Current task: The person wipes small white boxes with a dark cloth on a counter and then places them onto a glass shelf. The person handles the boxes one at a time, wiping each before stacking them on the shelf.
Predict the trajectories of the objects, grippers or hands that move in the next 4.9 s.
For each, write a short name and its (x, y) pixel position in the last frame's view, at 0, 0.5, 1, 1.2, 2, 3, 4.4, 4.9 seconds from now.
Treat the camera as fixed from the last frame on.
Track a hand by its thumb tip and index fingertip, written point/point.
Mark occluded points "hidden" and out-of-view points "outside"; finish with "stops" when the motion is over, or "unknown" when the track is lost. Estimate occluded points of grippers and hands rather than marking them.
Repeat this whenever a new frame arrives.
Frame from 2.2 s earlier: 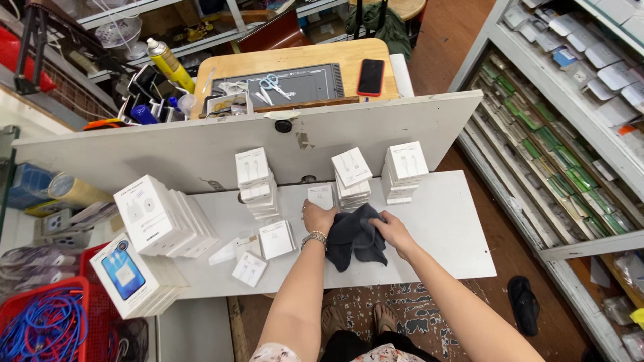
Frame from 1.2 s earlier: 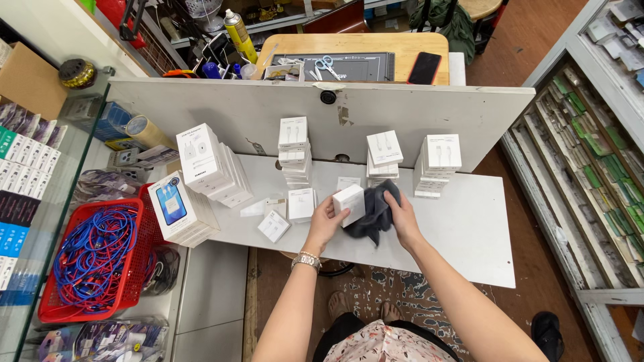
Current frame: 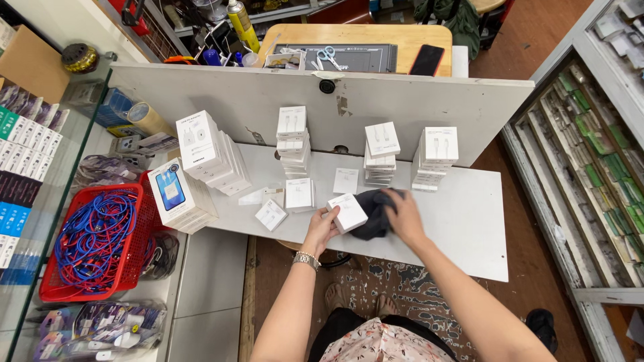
dark grey cloth: (374, 214) (387, 206) (399, 205) (399, 205) (389, 209) (385, 203) (415, 206) (415, 206)
small white charger box: (345, 180) (345, 180) (345, 180) (343, 179) (352, 190) hidden (340, 216) (334, 211)
left hand: (336, 208)/(332, 210) (333, 213)/(322, 204) (342, 193)/(332, 186) (342, 185)/(334, 181) (350, 204)/(346, 190) (378, 199)/(379, 190) (335, 218)/(330, 213) (285, 195)/(285, 206)
right hand: (385, 207)/(382, 188) (382, 206)/(386, 196) (353, 197)/(357, 192) (354, 193)/(357, 187) (404, 189)/(410, 185) (382, 190)/(396, 172) (350, 222)/(352, 217) (324, 184)/(327, 184)

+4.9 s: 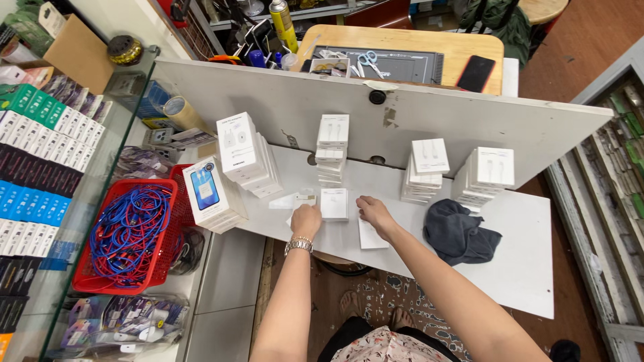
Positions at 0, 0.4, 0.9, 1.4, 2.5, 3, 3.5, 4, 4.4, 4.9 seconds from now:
short stack of small white boxes: (334, 204) (335, 202) (337, 200) (331, 199) (227, 355) outside outside outside outside outside
left hand: (315, 207)/(314, 218) (325, 204)/(329, 209) (327, 202)/(333, 206) (321, 201)/(326, 209) (221, 356)/(233, 348) outside outside outside outside outside
right hand: (358, 200)/(359, 199) (341, 208)/(342, 214) (345, 207)/(349, 209) (340, 203)/(344, 209) (242, 324)/(248, 312) outside outside outside outside outside

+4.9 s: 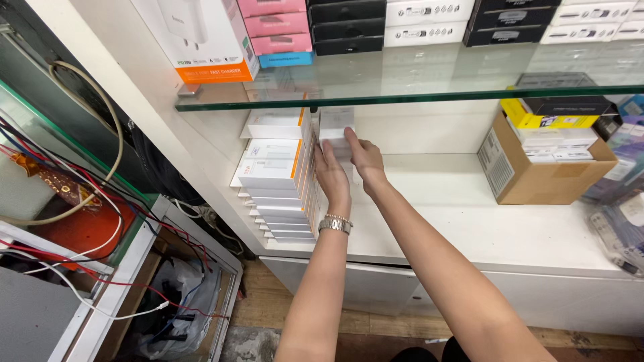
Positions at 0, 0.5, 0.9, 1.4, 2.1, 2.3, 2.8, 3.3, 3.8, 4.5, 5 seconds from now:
short stack of small white boxes: (336, 131) (332, 125) (328, 126) (370, 177) stops
left hand: (328, 145)/(318, 143) (352, 177)/(338, 152) (356, 177)/(337, 151) (356, 191)/(343, 161) (444, 218)/(446, 216) (500, 218)/(501, 216) outside outside unknown
right hand: (349, 135)/(351, 148) (345, 174)/(340, 147) (337, 166)/(336, 137) (356, 163)/(355, 143) (469, 214)/(457, 202) (540, 226)/(525, 210) outside unknown

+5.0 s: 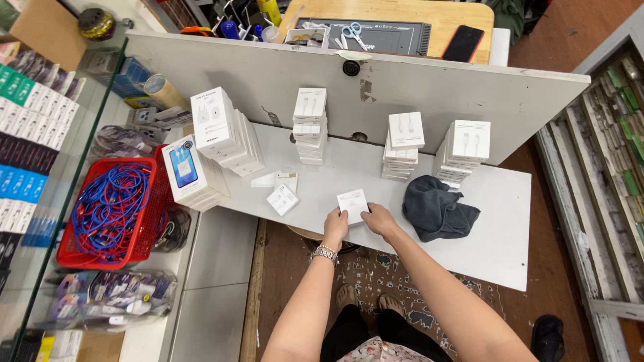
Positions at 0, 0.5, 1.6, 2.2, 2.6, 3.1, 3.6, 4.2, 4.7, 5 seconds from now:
small white charger box: (352, 206) (354, 201) (176, 329) outside outside outside outside outside outside outside
left hand: (345, 212)/(347, 211) (345, 209)/(346, 205) (171, 336)/(169, 328) outside outside outside outside outside outside outside
right hand: (364, 215)/(366, 209) (365, 207)/(368, 198) (199, 307)/(203, 289) outside outside outside outside outside outside outside

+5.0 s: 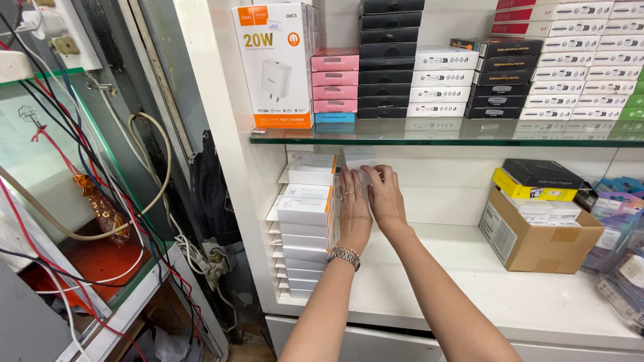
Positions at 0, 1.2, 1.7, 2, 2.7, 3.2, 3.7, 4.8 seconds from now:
small white charger box: (360, 161) (460, 130) (460, 130) (460, 130) hidden hidden hidden hidden
left hand: (360, 196)/(352, 167) (438, 217)/(435, 192) outside/(639, 199) outside unknown
right hand: (372, 188)/(364, 167) (452, 209)/(450, 179) outside outside unknown

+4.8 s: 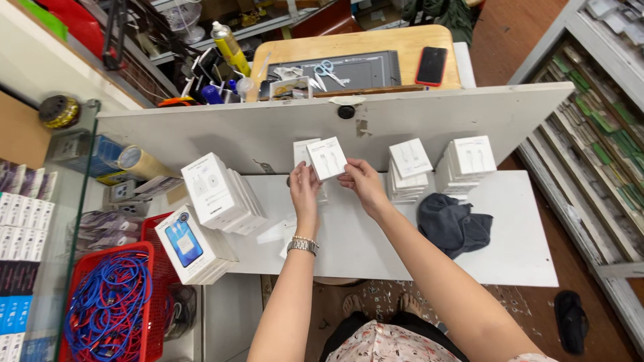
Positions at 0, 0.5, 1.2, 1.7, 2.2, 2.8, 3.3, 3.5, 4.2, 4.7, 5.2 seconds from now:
dark grey cloth: (452, 224) (452, 223) (351, 211) (357, 201) (381, 224) (426, 239) (367, 207) (366, 191) (362, 204) (358, 207) (363, 213)
white earphone box: (327, 159) (380, 190) (339, 216) (334, 212) (340, 219) (380, 233) stops
white earphone box: (305, 152) (305, 152) (305, 152) (305, 152) (305, 152) (305, 152) (307, 157) (320, 152) (333, 188) stops
left hand: (302, 169)/(309, 162) (355, 181)/(372, 171) (323, 205)/(335, 193) (309, 204)/(320, 188) (326, 214)/(329, 207) (355, 216)/(337, 211) (327, 165)/(290, 162) (337, 170)/(303, 158) (340, 193)/(341, 184) (352, 207)/(344, 186) (335, 195)/(335, 184)
right hand: (348, 165)/(343, 161) (430, 239)/(437, 217) (344, 202)/(345, 184) (348, 185)/(351, 169) (371, 213)/(367, 198) (408, 227)/(406, 213) (365, 182)/(363, 178) (368, 163)/(368, 159) (352, 197)/(357, 170) (350, 192)/(356, 169) (352, 199)/(354, 175)

